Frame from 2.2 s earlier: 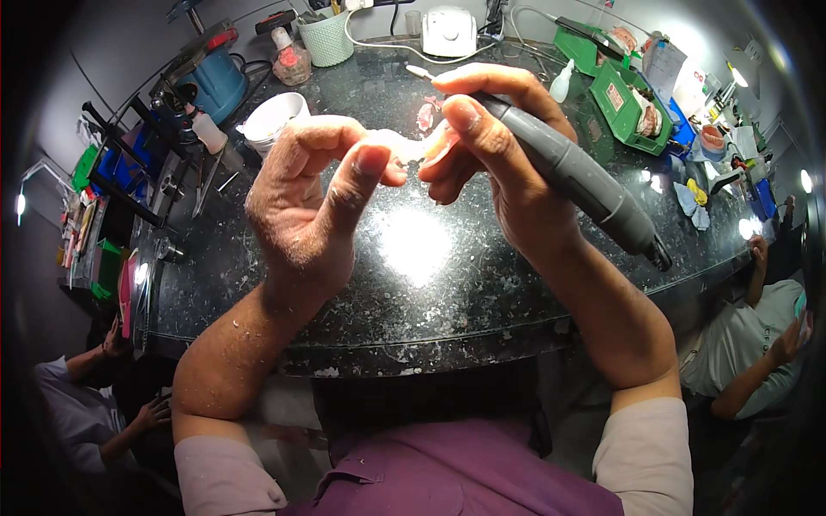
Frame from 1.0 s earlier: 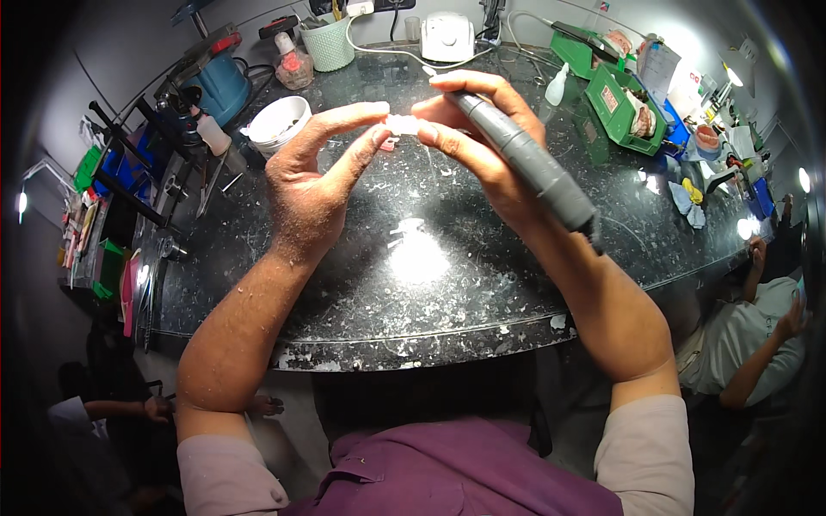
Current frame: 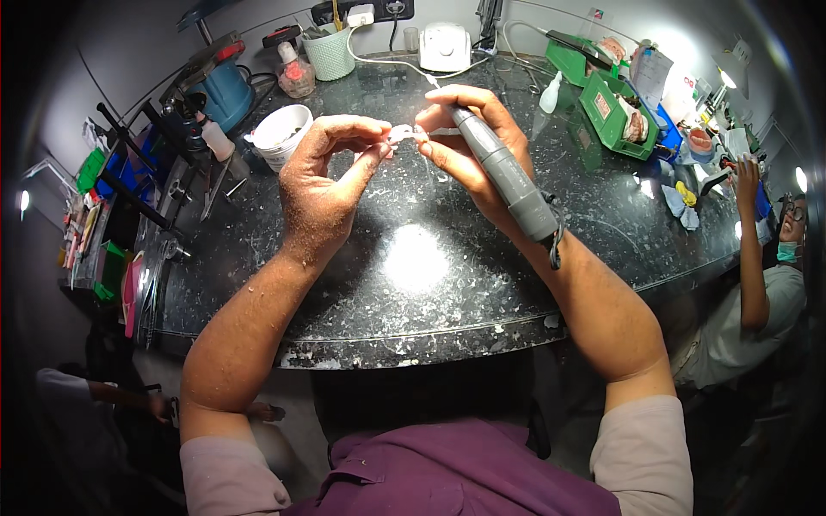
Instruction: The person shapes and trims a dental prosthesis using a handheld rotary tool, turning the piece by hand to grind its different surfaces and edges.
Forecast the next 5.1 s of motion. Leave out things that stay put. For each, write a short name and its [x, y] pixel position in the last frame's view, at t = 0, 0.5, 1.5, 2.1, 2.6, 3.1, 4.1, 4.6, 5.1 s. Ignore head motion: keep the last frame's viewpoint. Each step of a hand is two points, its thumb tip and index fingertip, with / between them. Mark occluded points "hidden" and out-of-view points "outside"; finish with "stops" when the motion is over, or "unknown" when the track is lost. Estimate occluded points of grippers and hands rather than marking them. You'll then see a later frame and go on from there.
gray handheld rotary tool: [503, 170] [506, 178] [525, 136] [517, 157] [506, 172] [505, 181] [499, 185] stops
pink partial denture: [405, 133] [411, 125] [452, 143] stops
pink partial denture: hidden hidden [404, 109] [419, 140] [402, 126] stops
left hand: [384, 147]/[378, 129] [376, 138]/[368, 127] [403, 107]/[398, 98] [404, 150]/[399, 120] [398, 148]/[395, 132] [397, 151]/[395, 138] [396, 153]/[397, 140] [395, 152]/[394, 142] [394, 146]/[390, 140]
right hand: [426, 146]/[431, 96] [434, 136]/[436, 93] [469, 94]/[474, 82] [439, 132]/[443, 100] [439, 141]/[447, 107] [433, 149]/[446, 124] [426, 155]/[436, 126] stops

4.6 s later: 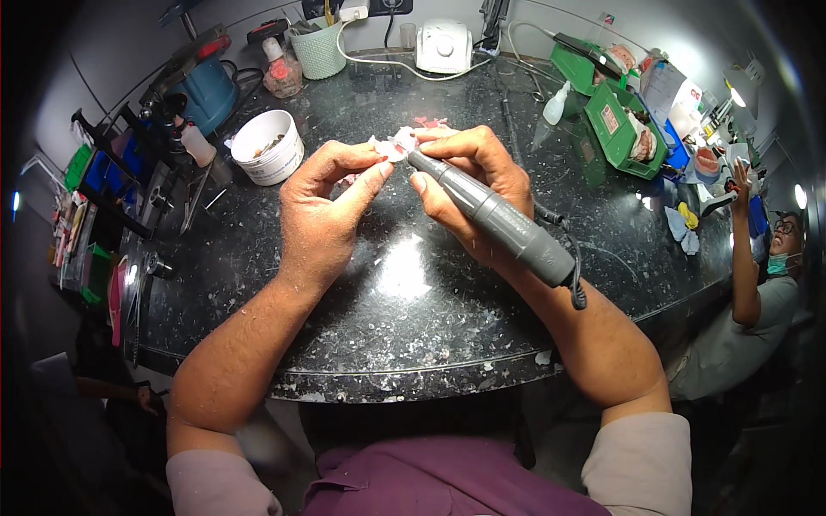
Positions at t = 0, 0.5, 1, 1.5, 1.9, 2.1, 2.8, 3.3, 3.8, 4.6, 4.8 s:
gray handheld rotary tool: [494, 215] [496, 215] [486, 226] [481, 229] [485, 227] [486, 227] [486, 227] [482, 226] [485, 223] [503, 218] [508, 208]
left hand: [382, 171]/[382, 160] [382, 165]/[377, 158] [388, 172]/[389, 158] [387, 173]/[386, 158] [387, 170]/[388, 154] [386, 169]/[386, 157] [385, 165]/[381, 155] [387, 170]/[385, 159] [384, 166]/[378, 156] [391, 165]/[389, 132] [381, 162]/[381, 135]
right hand: [419, 178]/[432, 146] [418, 180]/[433, 144] [408, 194]/[422, 154] [419, 186]/[424, 149] [416, 189]/[427, 147] [419, 187]/[428, 147] [418, 187]/[426, 147] [418, 188]/[429, 148] [416, 179]/[434, 139] [428, 165]/[431, 129] [427, 158]/[441, 116]

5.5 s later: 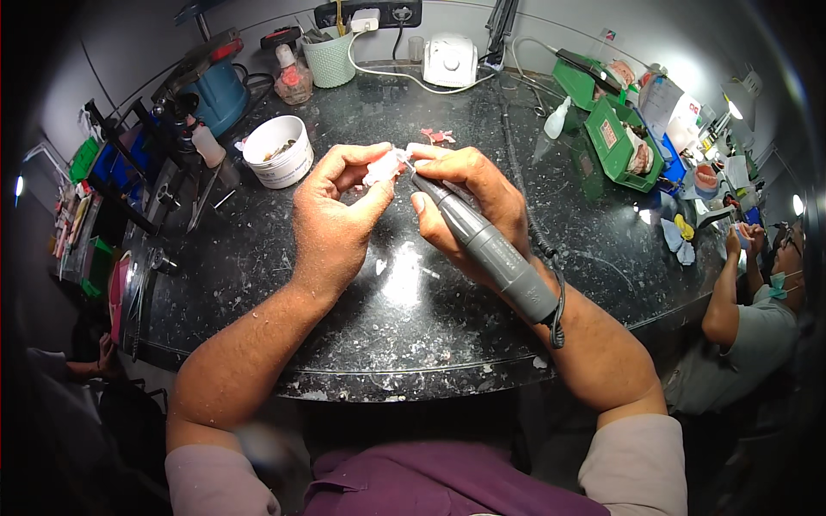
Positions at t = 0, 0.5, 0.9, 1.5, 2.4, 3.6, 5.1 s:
gray handheld rotary tool: [487, 246] [486, 247] [488, 246] [488, 248] [495, 243] [538, 186] [524, 211]
left hand: [393, 176]/[388, 148] [393, 175]/[391, 149] [391, 168]/[393, 147] [395, 171]/[398, 151] [393, 168]/[405, 163] [387, 160]/[411, 173] [406, 177]/[407, 172]
right hand: [424, 198]/[425, 165] [420, 205]/[422, 168] [422, 205]/[426, 168] [417, 211]/[418, 177] [424, 202]/[431, 161] [449, 153]/[445, 147] [435, 174]/[434, 158]

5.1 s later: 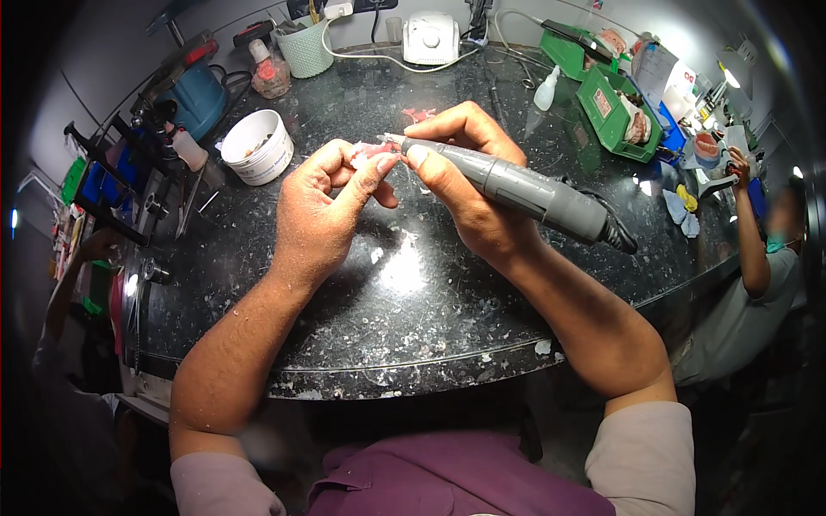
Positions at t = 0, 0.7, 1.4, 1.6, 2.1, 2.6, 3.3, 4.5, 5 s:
gray handheld rotary tool: [514, 187] [512, 188] [509, 189] [511, 189] [535, 156] [524, 175] [513, 189] [512, 200] [511, 202]
left hand: [385, 160]/[388, 155] [388, 159]/[389, 158] [381, 153]/[395, 148] [382, 155]/[395, 149] [351, 140]/[387, 153] [367, 152]/[385, 146] [370, 154]/[375, 150] stops
right hand: [412, 154]/[411, 137] [411, 156]/[413, 139] [413, 150]/[417, 133] [411, 148]/[417, 132] [444, 120]/[432, 119] [430, 132]/[425, 120] [416, 152]/[414, 137] [405, 160]/[419, 143] [411, 161]/[418, 141]

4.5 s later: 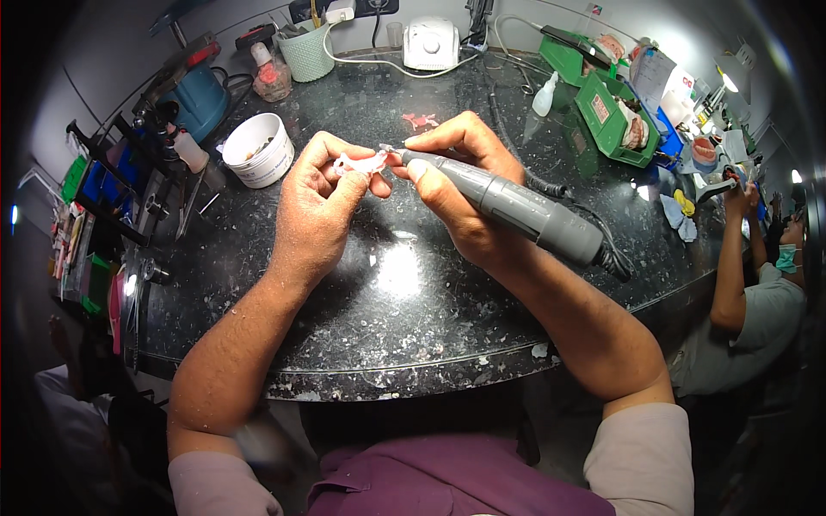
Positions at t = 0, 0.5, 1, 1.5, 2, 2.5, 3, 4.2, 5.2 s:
gray handheld rotary tool: [508, 205] [508, 207] [507, 209] [505, 208] [503, 214] [499, 219] [495, 222] [485, 227] [476, 234]
right hand: [404, 165]/[418, 148] [409, 166]/[417, 146] [404, 167]/[417, 149] [404, 171]/[416, 152] [405, 173]/[416, 151] [406, 174]/[411, 149] [406, 177]/[411, 151] [400, 191]/[407, 150] [392, 204]/[396, 162]

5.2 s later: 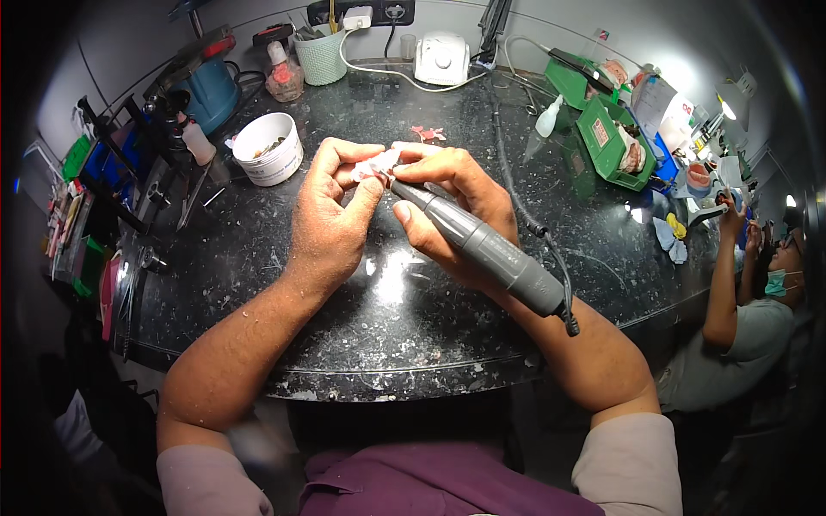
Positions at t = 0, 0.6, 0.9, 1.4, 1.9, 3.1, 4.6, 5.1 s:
gray handheld rotary tool: [480, 245] [481, 250] [480, 249] [488, 242] [514, 213] [496, 234] [512, 247] [488, 253]
pink partial denture: [377, 166] [380, 166] [375, 164] [388, 158] [401, 164] [401, 178] [387, 164] [385, 167]
left hand: [379, 170]/[380, 149] [383, 169]/[381, 147] [379, 163]/[380, 145] [397, 183]/[374, 142] [394, 173]/[390, 147] [378, 164]/[392, 151] [385, 167]/[368, 156] [385, 173]/[363, 159]
right hand: [401, 212]/[409, 171] [413, 204]/[412, 167] [403, 212]/[407, 167] [408, 184]/[415, 149] [431, 158]/[448, 118] [419, 195]/[432, 157] [418, 186]/[420, 140] [401, 211]/[411, 174]

